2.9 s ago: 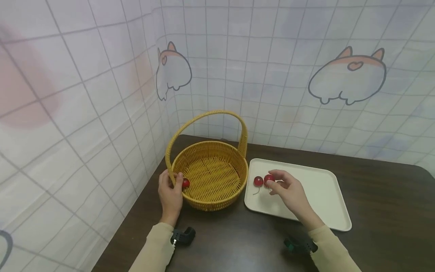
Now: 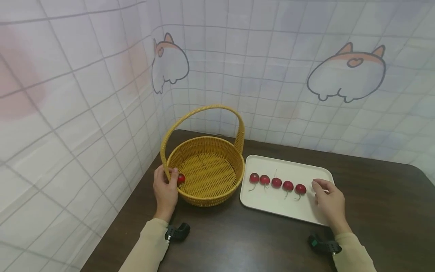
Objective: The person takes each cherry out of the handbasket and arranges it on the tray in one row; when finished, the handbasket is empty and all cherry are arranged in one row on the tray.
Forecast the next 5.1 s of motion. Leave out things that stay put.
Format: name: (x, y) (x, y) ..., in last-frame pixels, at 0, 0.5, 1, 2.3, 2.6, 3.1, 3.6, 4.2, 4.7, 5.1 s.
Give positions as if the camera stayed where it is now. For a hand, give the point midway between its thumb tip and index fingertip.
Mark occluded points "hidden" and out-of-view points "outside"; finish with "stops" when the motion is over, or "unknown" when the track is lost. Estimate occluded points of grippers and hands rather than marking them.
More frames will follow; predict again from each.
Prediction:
red cherry: (181, 178) (181, 178) (181, 178) (181, 178) (181, 178) (182, 184) (187, 187) (207, 171) (215, 171) (234, 171)
right hand: (309, 178) (287, 165) (229, 159) (187, 171) (184, 175) (182, 182) (187, 186) (206, 169) (214, 169) (232, 170)

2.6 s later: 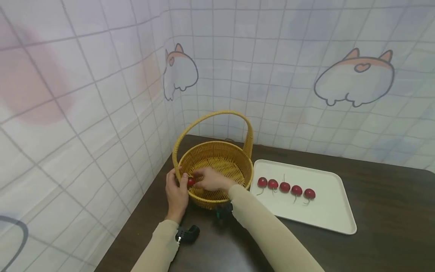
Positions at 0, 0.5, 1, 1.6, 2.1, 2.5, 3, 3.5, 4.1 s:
red cherry: (191, 183) (191, 186) (196, 189) (216, 173) (223, 174) (242, 174) (273, 178) (302, 186) (324, 188)
right hand: (193, 178) (191, 185) (196, 189) (215, 172) (223, 172) (240, 173) (269, 176) (297, 183) (319, 186)

